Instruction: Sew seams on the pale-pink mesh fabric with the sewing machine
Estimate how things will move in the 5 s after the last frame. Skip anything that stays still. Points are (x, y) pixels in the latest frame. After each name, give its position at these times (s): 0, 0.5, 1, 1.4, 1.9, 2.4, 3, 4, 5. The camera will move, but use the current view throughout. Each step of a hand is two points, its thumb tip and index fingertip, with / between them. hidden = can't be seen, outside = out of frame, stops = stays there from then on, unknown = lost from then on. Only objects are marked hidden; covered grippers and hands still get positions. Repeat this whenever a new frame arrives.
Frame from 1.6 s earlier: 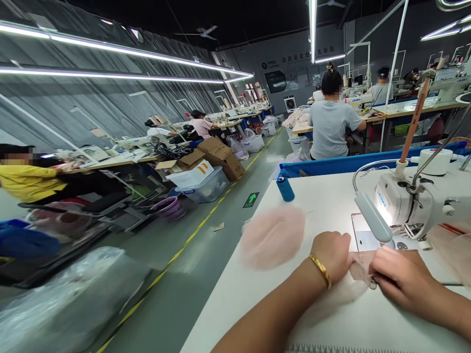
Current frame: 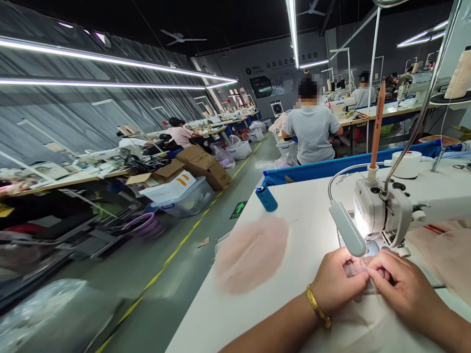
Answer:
pale-pink mesh fabric piece: (364, 288) (366, 289) (367, 283) (371, 282) (372, 276) (374, 274) (371, 259) (375, 271) (372, 266)
left hand: (365, 279)/(355, 276) (368, 281)/(363, 274) (360, 270)/(359, 270) (367, 274)/(368, 284) (364, 265)/(366, 270) (372, 274)/(365, 268) (358, 268)/(366, 262) (365, 280)/(369, 287) (362, 269)/(361, 277)
right hand: (373, 267)/(378, 283) (373, 267)/(378, 283) (373, 264)/(381, 277) (374, 264)/(373, 274) (386, 261)/(375, 263) (389, 264)/(374, 260) (381, 256)/(379, 262) (387, 272)/(385, 282) (391, 265)/(375, 264)

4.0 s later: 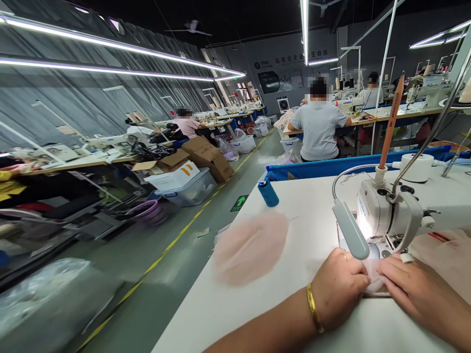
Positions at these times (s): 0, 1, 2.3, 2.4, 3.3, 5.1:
pale-pink mesh fabric piece: (374, 275) (371, 270) (373, 267) (380, 272) (371, 273) (291, 291)
left hand: (363, 283)/(367, 291) (360, 272)/(360, 279) (353, 263)/(353, 265) (367, 284)/(360, 281) (365, 279)/(365, 274) (303, 255)/(305, 257)
right hand: (386, 277)/(384, 287) (391, 270)/(374, 267) (401, 265)/(385, 270) unknown

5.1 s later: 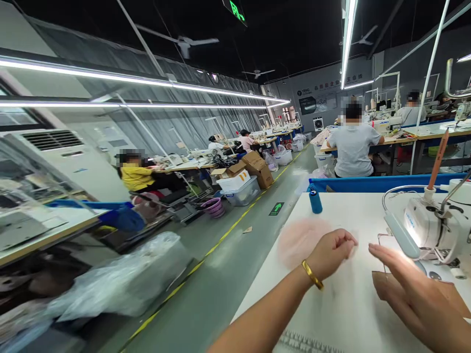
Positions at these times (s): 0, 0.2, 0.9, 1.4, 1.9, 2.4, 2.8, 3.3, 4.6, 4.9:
pale-pink mesh fabric piece: (348, 270) (351, 301) (308, 245) (310, 241) (311, 237) stops
pale-pink mesh fabric piece: hidden hidden hidden outside (456, 299) (432, 306) (422, 323) (417, 315) (419, 312) (419, 312)
left hand: (356, 245)/(356, 248) (353, 280)/(352, 286) (288, 219)/(289, 216) unknown
right hand: (386, 283)/(369, 254) (355, 304)/(343, 272) (318, 227)/(321, 218) outside/(452, 289) (463, 327)/(440, 308) (449, 352)/(432, 344) outside (415, 277)/(413, 282) (418, 278)/(421, 293) (420, 278)/(423, 293)

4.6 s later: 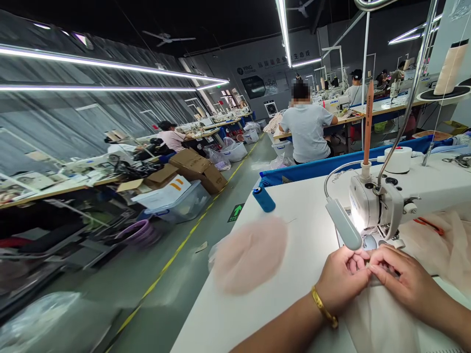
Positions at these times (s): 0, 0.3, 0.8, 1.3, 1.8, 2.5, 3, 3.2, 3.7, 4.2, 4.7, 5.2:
pale-pink mesh fabric piece: (375, 302) (376, 302) (381, 295) (381, 291) (380, 284) (379, 283) (378, 266) (378, 255) (377, 256) (376, 270) (374, 266) (370, 251)
left hand: (373, 274)/(367, 266) (373, 272)/(364, 275) (367, 266)/(370, 271) (369, 269)/(371, 271) (373, 273)/(368, 265) (378, 281)/(367, 265) (360, 262)/(366, 264) (361, 260)/(366, 259) (373, 263)/(365, 274) (370, 279)/(369, 285) (366, 261)/(362, 266) (358, 256)/(360, 266)
right hand: (372, 264)/(376, 277) (373, 263)/(378, 277) (372, 254)/(375, 262) (374, 255)/(373, 262) (380, 256)/(367, 253) (381, 254)/(366, 246) (386, 263)/(378, 268) (387, 250)/(378, 255) (386, 255)/(382, 269) (382, 283)/(390, 292) (380, 297)/(371, 265) (381, 249)/(375, 258)

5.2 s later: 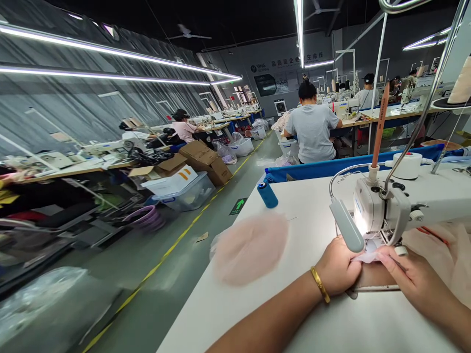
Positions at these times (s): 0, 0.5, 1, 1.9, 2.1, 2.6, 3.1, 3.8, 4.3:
pale-pink mesh fabric piece: (369, 256) (371, 272) (370, 268) (367, 264) (366, 263) (363, 260) (364, 259) (372, 274) (378, 271)
left hand: (357, 260)/(359, 270) (359, 283)/(362, 287) (358, 272)/(358, 280) (354, 259)/(353, 268) (354, 255)/(355, 262) (354, 255)/(352, 248) (355, 254)/(352, 246) (368, 289)/(362, 281) (368, 288)/(366, 282)
right hand: (382, 255)/(374, 263) (377, 291)/(379, 293) (377, 282)/(369, 275) (377, 268)/(369, 259) (377, 264)/(368, 254) (379, 265)/(366, 250) (378, 266)/(366, 253) (385, 276)/(364, 267) (401, 262)/(383, 260)

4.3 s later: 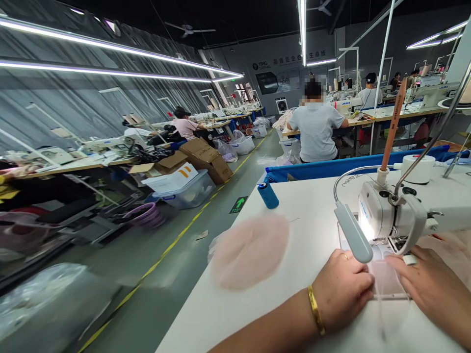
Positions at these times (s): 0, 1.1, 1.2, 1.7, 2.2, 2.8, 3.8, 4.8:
pale-pink mesh fabric piece: (383, 278) (377, 276) (377, 277) (377, 271) (377, 277) (371, 269) (369, 271) (350, 286)
left hand: (372, 296)/(370, 289) (369, 278)/(368, 275) (364, 279)/(367, 282) (385, 286)/(372, 278) (371, 299)/(374, 304) (363, 269)/(363, 277) (359, 265)/(363, 271) (336, 257)/(331, 250)
right hand: (408, 269)/(388, 266) (396, 274)/(370, 262) (395, 281)/(371, 268) (384, 273)/(377, 281) (386, 298)/(383, 303) (384, 273)/(371, 274) (385, 268)/(372, 259) (376, 331)/(359, 327)

